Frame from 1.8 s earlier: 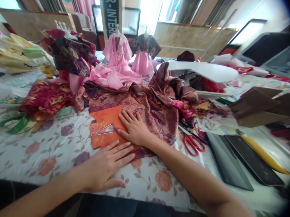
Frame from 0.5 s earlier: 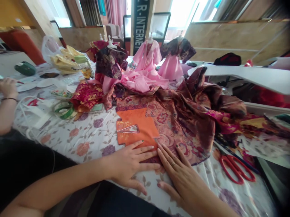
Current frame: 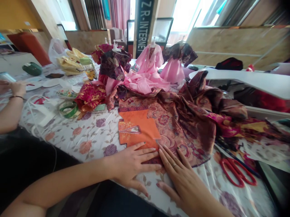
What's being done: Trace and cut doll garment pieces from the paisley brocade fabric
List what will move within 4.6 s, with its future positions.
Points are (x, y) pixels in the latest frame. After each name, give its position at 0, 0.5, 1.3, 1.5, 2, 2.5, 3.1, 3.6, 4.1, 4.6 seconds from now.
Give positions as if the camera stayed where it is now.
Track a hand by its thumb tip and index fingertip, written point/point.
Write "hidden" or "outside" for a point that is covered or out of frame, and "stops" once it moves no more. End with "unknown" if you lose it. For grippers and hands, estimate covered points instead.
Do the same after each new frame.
left hand: (150, 198)/(163, 166) (150, 200)/(163, 168) (144, 183)/(152, 155) (144, 183)/(152, 155) (145, 173)/(152, 147) (125, 107)/(126, 105) (124, 108)/(124, 106) (124, 107)/(126, 103) (123, 107)/(127, 104) (124, 106)/(128, 104)
right hand: (159, 180)/(158, 152) (159, 180)/(159, 151) (160, 181)/(156, 153) (160, 180)/(157, 153) (162, 177)/(161, 150) (136, 158)/(133, 136) unknown

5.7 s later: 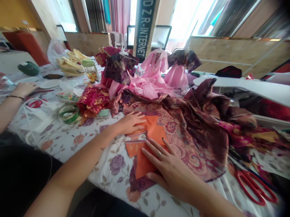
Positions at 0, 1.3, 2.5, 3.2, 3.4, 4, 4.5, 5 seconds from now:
left hand: (142, 127)/(147, 121) (129, 131)/(126, 129) (126, 126)/(127, 125) (128, 123)/(129, 116) (128, 120)/(129, 113) (133, 132)/(134, 121) (135, 122)/(133, 113) (139, 123)/(140, 113)
right hand: (148, 172)/(141, 149) (135, 120)/(132, 111) (138, 128)/(134, 117) stops

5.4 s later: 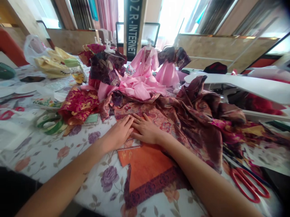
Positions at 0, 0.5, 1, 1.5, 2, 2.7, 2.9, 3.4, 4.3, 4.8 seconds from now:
left hand: (133, 128)/(134, 117) (134, 130)/(134, 121) (138, 134)/(134, 119) (124, 159)/(137, 128) (123, 157)/(136, 129) unknown
right hand: (131, 134)/(126, 121) (142, 157)/(134, 139) (142, 195)/(132, 165) (142, 194)/(132, 164) (141, 193)/(130, 165) (140, 195)/(130, 166) (142, 195)/(131, 166) (144, 209)/(138, 192) (140, 215)/(133, 197) (152, 188)/(142, 169)

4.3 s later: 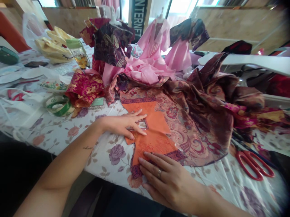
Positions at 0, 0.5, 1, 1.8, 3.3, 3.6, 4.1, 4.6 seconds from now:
left hand: (133, 138)/(146, 135) (134, 138)/(147, 134) (139, 137)/(149, 129) (126, 97)/(125, 93) (121, 140)/(117, 129) (127, 147)/(122, 134) (161, 153)/(160, 137) (158, 148)/(155, 126)
right hand: (146, 183)/(139, 170) (158, 163)/(149, 146) (155, 155)/(150, 132) (156, 157)/(150, 133) (175, 147)/(168, 130) (191, 154)/(178, 140) (175, 181)/(164, 151) (175, 181)/(163, 152)

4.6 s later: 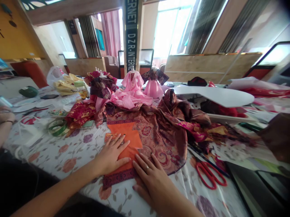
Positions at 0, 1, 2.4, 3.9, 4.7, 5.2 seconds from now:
blue pencil: (211, 163) (211, 163) (211, 163) (198, 153) hidden hidden
left hand: (128, 159)/(129, 141) (139, 171)/(144, 151) (122, 175)/(128, 156) (119, 169)/(128, 154) (139, 173)/(148, 165) (111, 121)/(114, 120)
right hand: (135, 186)/(131, 162) (156, 157)/(153, 157) (148, 166)/(146, 162) (198, 154)/(199, 157) unknown

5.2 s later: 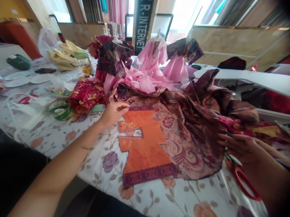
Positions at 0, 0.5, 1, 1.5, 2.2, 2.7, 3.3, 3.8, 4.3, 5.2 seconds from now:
blue pencil: hidden (242, 172) (158, 178) (158, 176) (128, 120) (131, 120) stops
left hand: (128, 109)/(130, 107) (133, 135)/(140, 121) (132, 144)/(145, 132) (120, 106)/(125, 102) (114, 104)/(122, 98) (115, 104)/(121, 96) (117, 105)/(122, 97) (116, 104)/(122, 97) (117, 111)/(129, 110) (129, 116)/(135, 112)

